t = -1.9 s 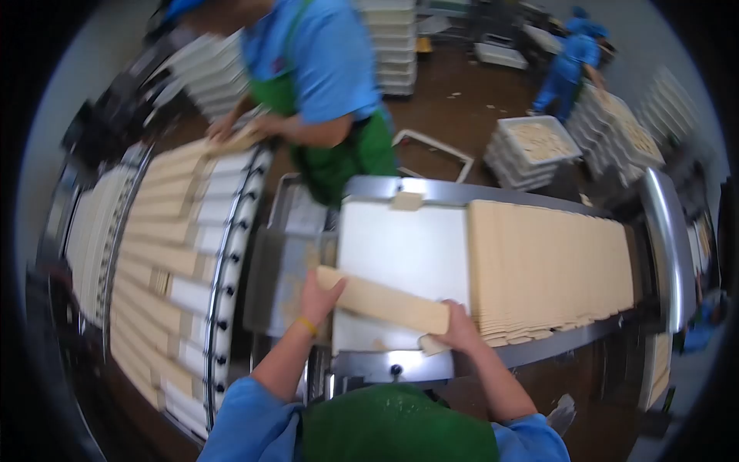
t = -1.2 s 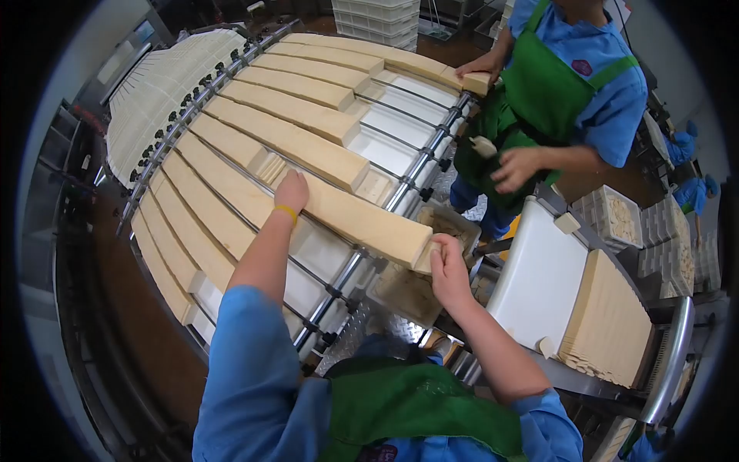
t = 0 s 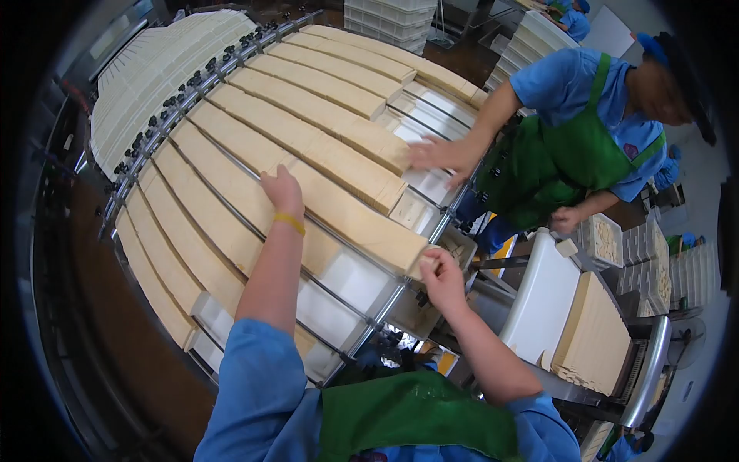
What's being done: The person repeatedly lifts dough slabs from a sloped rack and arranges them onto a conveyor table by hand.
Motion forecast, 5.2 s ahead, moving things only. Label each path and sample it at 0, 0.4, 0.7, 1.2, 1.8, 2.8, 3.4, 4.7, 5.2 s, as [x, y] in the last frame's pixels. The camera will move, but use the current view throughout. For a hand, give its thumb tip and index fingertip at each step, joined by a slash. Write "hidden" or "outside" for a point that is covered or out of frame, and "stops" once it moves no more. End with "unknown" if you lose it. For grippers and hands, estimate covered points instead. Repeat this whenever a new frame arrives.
long stacked dough slab: [352, 219] [345, 219] [327, 207] [309, 218] stops
long stacked dough slab: hidden hidden hidden [590, 331] [592, 329] [553, 324] [405, 365] [224, 326] [224, 326]
small dough offcut: [423, 266] [403, 261] [423, 297] hidden hidden hidden hidden hidden hidden
small dough offcut: hidden hidden hidden hidden hidden hidden [474, 375] [457, 339] hidden
left hand: [281, 164]/[265, 173] [277, 166]/[282, 167] [277, 154]/[277, 157] [485, 230]/[487, 231] [578, 312]/[577, 308] [541, 295]/[528, 278] [318, 327]/[297, 320] [354, 355]/[356, 350] [568, 342]/[567, 339]
right hand: [425, 263]/[427, 257] [404, 265]/[406, 251] [431, 296]/[428, 281] [508, 366]/[502, 364] [554, 364]/[559, 361] [553, 361]/[564, 340] [475, 387]/[479, 369] [475, 385]/[469, 382] [565, 375]/[569, 372]

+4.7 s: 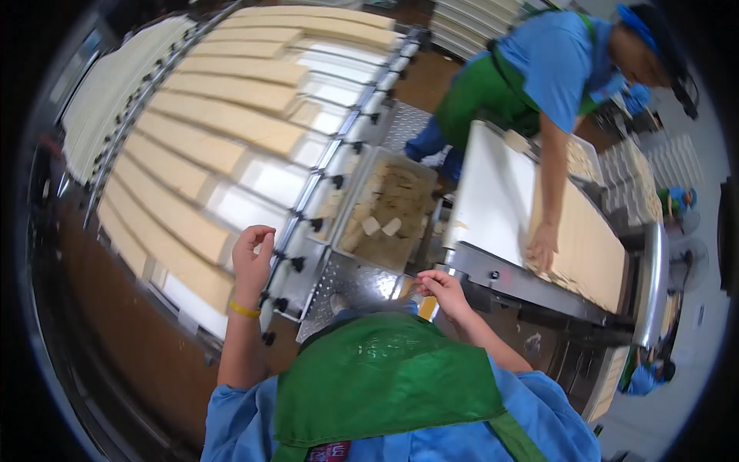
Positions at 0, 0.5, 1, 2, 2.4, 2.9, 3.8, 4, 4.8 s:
long stacked dough slab: hidden [550, 221] [553, 220] [498, 216] [395, 207] [217, 330] [154, 277] [154, 277] hidden
small dough offcut: hidden hidden hidden [518, 265] [440, 305] [282, 360] [309, 325] [372, 247] hidden
left hand: [270, 235]/[272, 232] [523, 214]/[521, 212] [560, 200]/[561, 192] [479, 186]/[461, 174] [330, 171]/[298, 168] [160, 286]/[165, 289] [211, 285]/[213, 280] [264, 272]/[268, 271] [417, 240]/[420, 239]
right hand: [424, 278]/[418, 276] [549, 277]/[553, 275] [546, 271]/[553, 267] [522, 248]/[529, 229] [457, 245]/[461, 211] [279, 363]/[261, 338] [299, 311]/[292, 308] [390, 281]/[390, 270] [497, 287]/[494, 276]

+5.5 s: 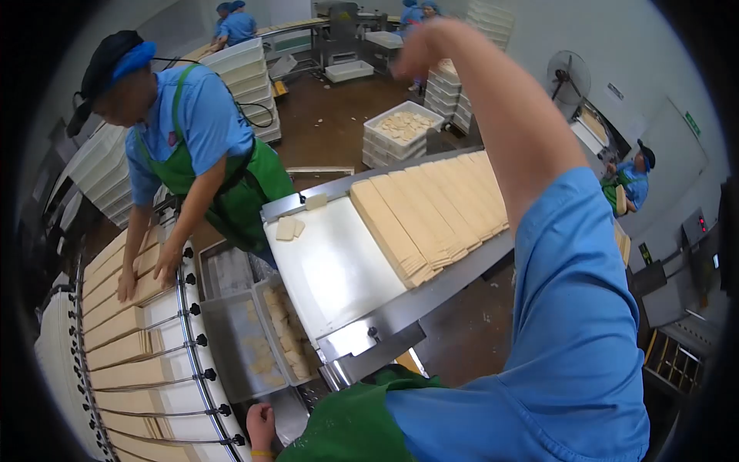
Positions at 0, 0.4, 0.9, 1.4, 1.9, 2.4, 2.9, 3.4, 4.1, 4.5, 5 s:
long stacked dough slab: hidden hidden [392, 222] [392, 222] [380, 232] [384, 243] [346, 259] [299, 297] [207, 419] [201, 420] [193, 420]
small dough offcut: hidden hidden hidden hidden hidden hidden hidden hidden [236, 421] [234, 419] [218, 423]
left hand: [270, 409]/[267, 407] [287, 396]/[285, 393] [310, 410]/[308, 411] [287, 395]/[285, 395] [380, 282]/[382, 277] [379, 195]/[366, 181] [314, 230]/[288, 230] [255, 305]/[236, 310] [157, 417]/[162, 422] [158, 423]/[153, 424] [152, 423]/[143, 426]
right hand: [396, 63]/[399, 56] [390, 49]/[398, 48] [426, 238]/[427, 231] [402, 71]/[405, 63] [417, 281]/[418, 270] [408, 278]/[417, 263] [394, 277]/[396, 254] [357, 287]/[344, 258] [226, 426]/[218, 415] [227, 427]/[219, 421] [214, 435]/[211, 423]

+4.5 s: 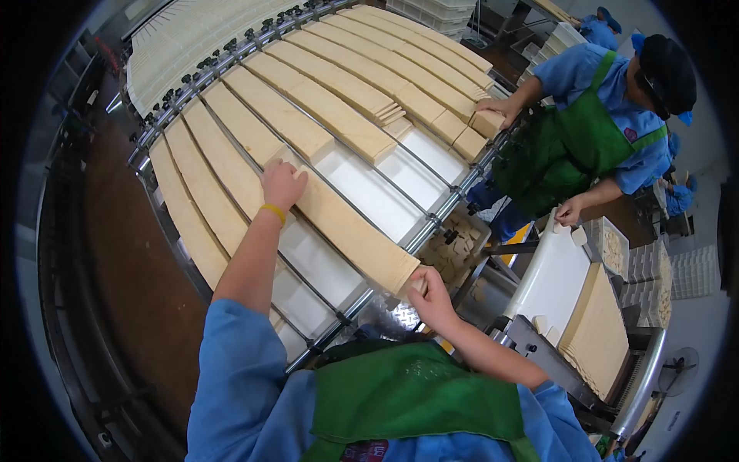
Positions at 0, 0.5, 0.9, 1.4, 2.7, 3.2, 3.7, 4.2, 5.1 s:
long stacked dough slab: [352, 231] [332, 216] [328, 217] [279, 114] [279, 114] [279, 114] [279, 114] hidden hidden
long stacked dough slab: hidden hidden hidden [590, 306] [598, 297] [570, 260] [434, 218] [405, 182] [551, 258]
small dough offcut: [413, 285] [385, 264] [380, 255] [488, 270] hidden hidden hidden hidden hidden
small dough offcut: hidden hidden hidden hidden hidden hidden [466, 269] [430, 246] hidden
left hand: [304, 177]/[291, 168] [292, 166]/[273, 153] [290, 157]/[262, 153] [461, 211]/[463, 206] [570, 249]/[564, 228] [519, 209]/[502, 191] [348, 169]/[340, 161] [418, 237]/[418, 216] [571, 308]/[572, 305]
right hand: [411, 288]/[413, 276] [381, 274]/[385, 259] [376, 266]/[376, 250] [510, 322]/[507, 317] [560, 334]/[569, 322] [540, 303]/[557, 282] [464, 267]/[463, 262] [431, 251]/[432, 239] [568, 357]/[571, 357]

